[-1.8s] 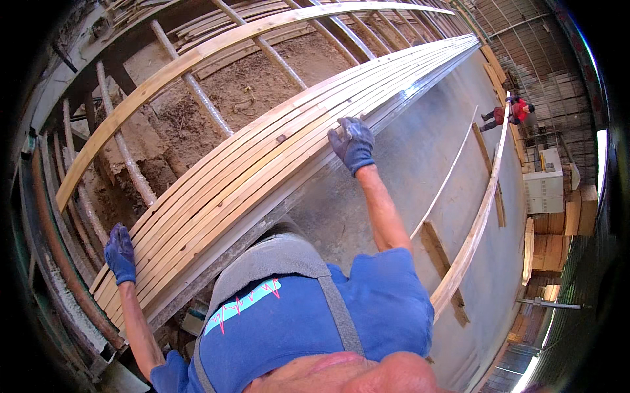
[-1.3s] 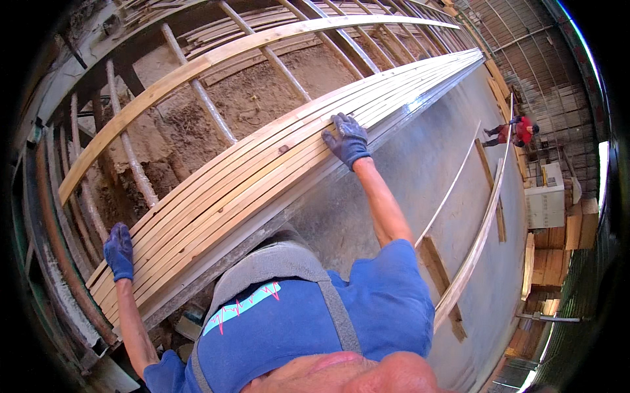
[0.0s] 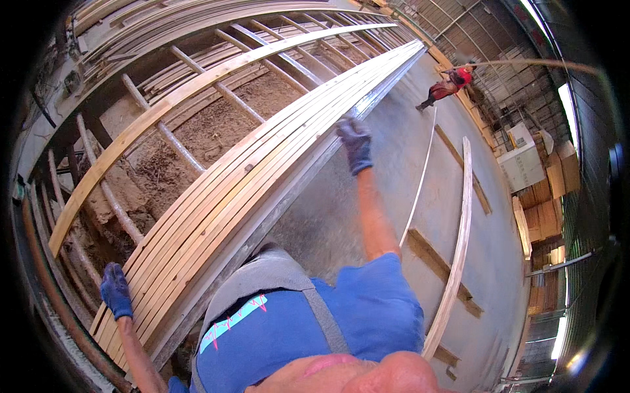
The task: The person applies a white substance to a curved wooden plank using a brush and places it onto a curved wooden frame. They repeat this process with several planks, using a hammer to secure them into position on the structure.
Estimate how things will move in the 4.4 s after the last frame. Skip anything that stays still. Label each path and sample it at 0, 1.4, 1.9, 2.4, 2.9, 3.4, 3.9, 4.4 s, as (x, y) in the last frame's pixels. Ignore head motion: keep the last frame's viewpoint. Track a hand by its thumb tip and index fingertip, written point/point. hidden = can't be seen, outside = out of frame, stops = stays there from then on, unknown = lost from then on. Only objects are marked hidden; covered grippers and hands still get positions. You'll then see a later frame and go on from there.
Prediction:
long pale wooden plank: (236, 64) (177, 120) (169, 154) hidden hidden hidden hidden hidden
left hand: (115, 268)/(111, 266) (52, 264)/(52, 243) (124, 340)/(115, 343) (244, 346)/(237, 352) (297, 331)/(294, 335) (301, 307)/(293, 313) (298, 316)/(298, 317) (264, 392)/outside
right hand: (339, 123)/(339, 119) (248, 97)/(240, 71) (194, 153)/(196, 140) (183, 205)/(182, 197) (189, 300)/(183, 289) (179, 198)/(180, 195) (198, 178)/(190, 182) (216, 342)/(213, 344)

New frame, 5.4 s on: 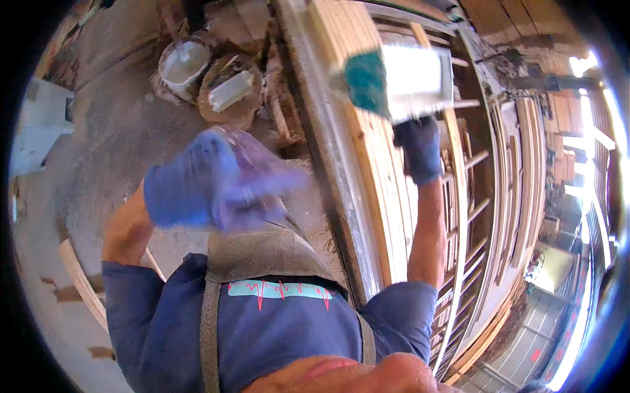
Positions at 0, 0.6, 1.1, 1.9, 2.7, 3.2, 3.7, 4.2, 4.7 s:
teal and white box-shaped glue applicator brush: (399, 82) (431, 199) outside (418, 196) (428, 171) (433, 157) (438, 261) (434, 289) (420, 193)
left hand: (281, 201)/(299, 175) (215, 210)/(217, 209) (196, 182)/(199, 185) (228, 206)/(229, 197) (224, 161)/(227, 163) (396, 304)/(398, 288) (401, 328)/(413, 305) (408, 331)/(418, 312) (408, 338)/(418, 316)
right hand: (398, 112)/(395, 122) (425, 219)/(424, 218) outside/(367, 9) (413, 223)/(414, 217) (363, 21)/(366, 22) (423, 176)/(421, 172) (429, 264)/(427, 261) (425, 289)/(424, 284) (432, 196)/(430, 192)

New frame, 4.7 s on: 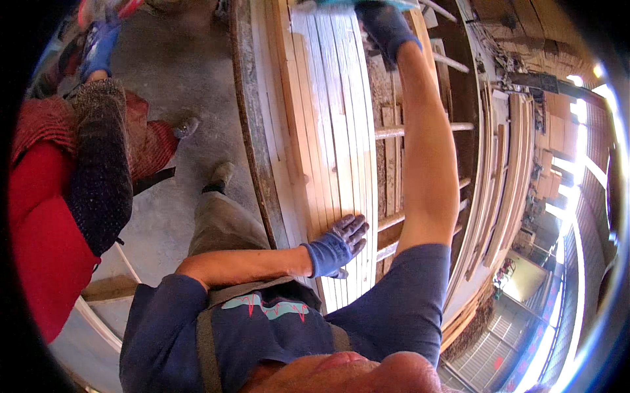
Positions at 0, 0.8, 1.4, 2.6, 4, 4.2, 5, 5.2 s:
teal and white box-shaped glue applicator brush: (345, 4) (396, 214) (392, 77) (364, 337) (389, 252) (375, 319) (376, 304) (385, 278)
left hand: (346, 276)/(363, 238) (317, 306)/(328, 289) (271, 208)/(277, 184) (276, 280)/(273, 261) (247, 285)/(248, 274) (270, 290)/(265, 272) (295, 220)/(307, 196) (283, 261)/(291, 244)
right hand: (367, 17)/(365, 16) (389, 237)/(390, 235) (384, 115)/(386, 113) (352, 348)/(354, 344) (378, 274)/(379, 268) (368, 331)/(367, 324) (366, 321)/(372, 311) (380, 296)/(382, 288)

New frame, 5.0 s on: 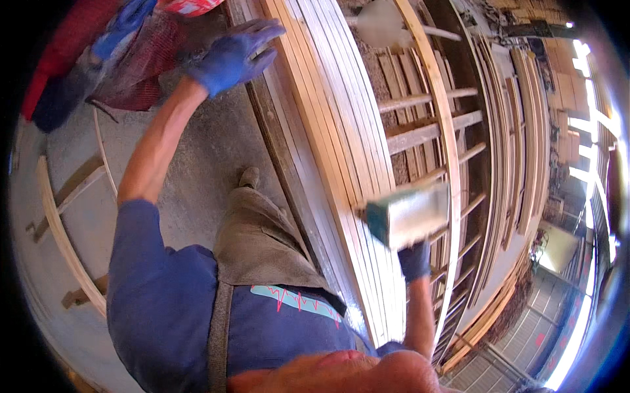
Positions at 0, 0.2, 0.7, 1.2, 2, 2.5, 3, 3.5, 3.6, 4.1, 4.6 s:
teal and white box-shaped glue applicator brush: (407, 216) (404, 155) (401, 166) (401, 317) (401, 346) (396, 361) (393, 378) (392, 379) (389, 379) outside (387, 391)
left hand: (273, 52)/(281, 29) (265, 99)/(271, 74) (277, 124)/(276, 102) (255, 261)/(254, 251) (284, 337)/(283, 330) (277, 359)/(277, 357) (299, 367)/(299, 363) (306, 381)/(305, 380) (306, 382)/(305, 380) (323, 378)/(320, 376) (314, 382)/(313, 381)
right hand: (398, 241)/(404, 229) (405, 181)/(405, 174) (394, 198)/(396, 193) (394, 330)/(397, 323) (396, 354)/(398, 349) (392, 365)/(395, 360) (388, 381)/(391, 379) (387, 383)/(390, 379) (388, 381)/(389, 377) outside/(384, 391) (380, 392)/(382, 390)

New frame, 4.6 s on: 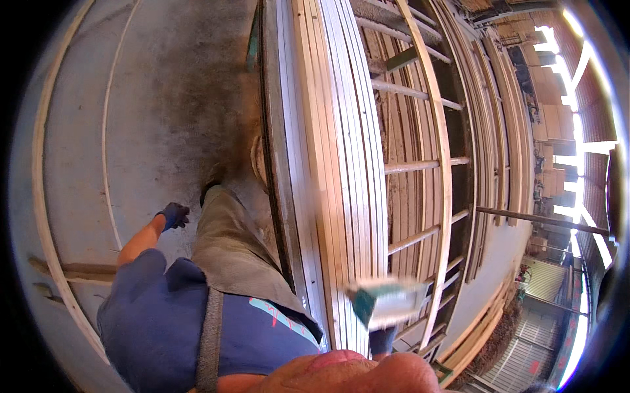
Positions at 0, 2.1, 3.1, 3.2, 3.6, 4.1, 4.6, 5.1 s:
teal and white box-shaped glue applicator brush: (388, 303) (403, 271) (371, 391) (371, 392) (382, 363) (374, 388) outside (357, 343)
left hand: (188, 212)/(189, 215) (181, 291)/(184, 293) (242, 347)/(241, 346) (241, 346)/(240, 346) (249, 346)/(249, 344) (234, 355)/(235, 354) (243, 361)/(243, 360) (238, 346)/(239, 345)
right hand: (369, 311)/(373, 304) (392, 294)/(398, 288) outside/(368, 392) outside (375, 371)/(379, 366) (369, 391)/(375, 387) outside (353, 351)/(356, 343)

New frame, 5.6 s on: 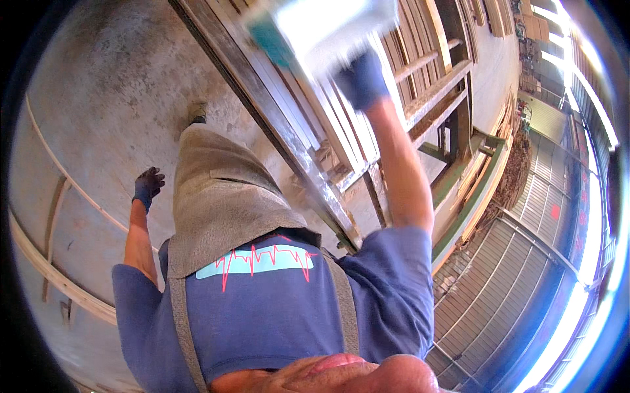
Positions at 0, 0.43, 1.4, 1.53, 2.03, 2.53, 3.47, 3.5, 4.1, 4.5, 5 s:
teal and white box-shaped glue applicator brush: (323, 28) (406, 187) (398, 96) (400, 113) (394, 166) outside hidden hidden hidden hidden hidden
left hand: (153, 166)/(159, 168) (171, 156)/(176, 157) (173, 153)/(174, 156) (174, 140)/(176, 143) (167, 190)/(168, 191) (114, 153)/(117, 155) unknown
right hand: (324, 61)/(328, 49) (406, 205)/(407, 194) (389, 125)/(391, 123) (398, 136)/(397, 128) (402, 189)/(403, 174) outside unknown

